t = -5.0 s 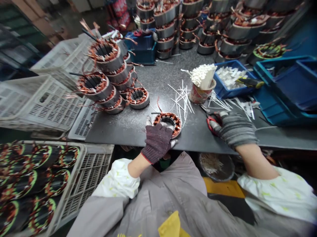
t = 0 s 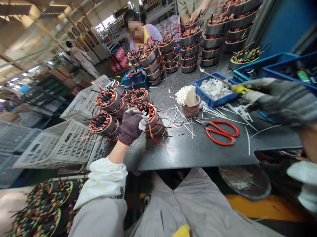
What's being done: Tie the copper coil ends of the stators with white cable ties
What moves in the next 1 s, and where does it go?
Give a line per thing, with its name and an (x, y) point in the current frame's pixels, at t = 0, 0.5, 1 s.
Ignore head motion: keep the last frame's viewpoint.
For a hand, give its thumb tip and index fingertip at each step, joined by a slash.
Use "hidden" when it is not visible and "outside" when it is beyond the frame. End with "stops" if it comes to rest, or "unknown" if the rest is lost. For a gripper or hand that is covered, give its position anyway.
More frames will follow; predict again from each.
stack of copper-wound stators: (151, 120) (161, 129) (162, 133)
yellow and black screwdriver: (239, 89) (220, 141) (195, 150)
right hand: (239, 89)/(238, 88) (229, 149)/(215, 133) (209, 161)/(190, 147)

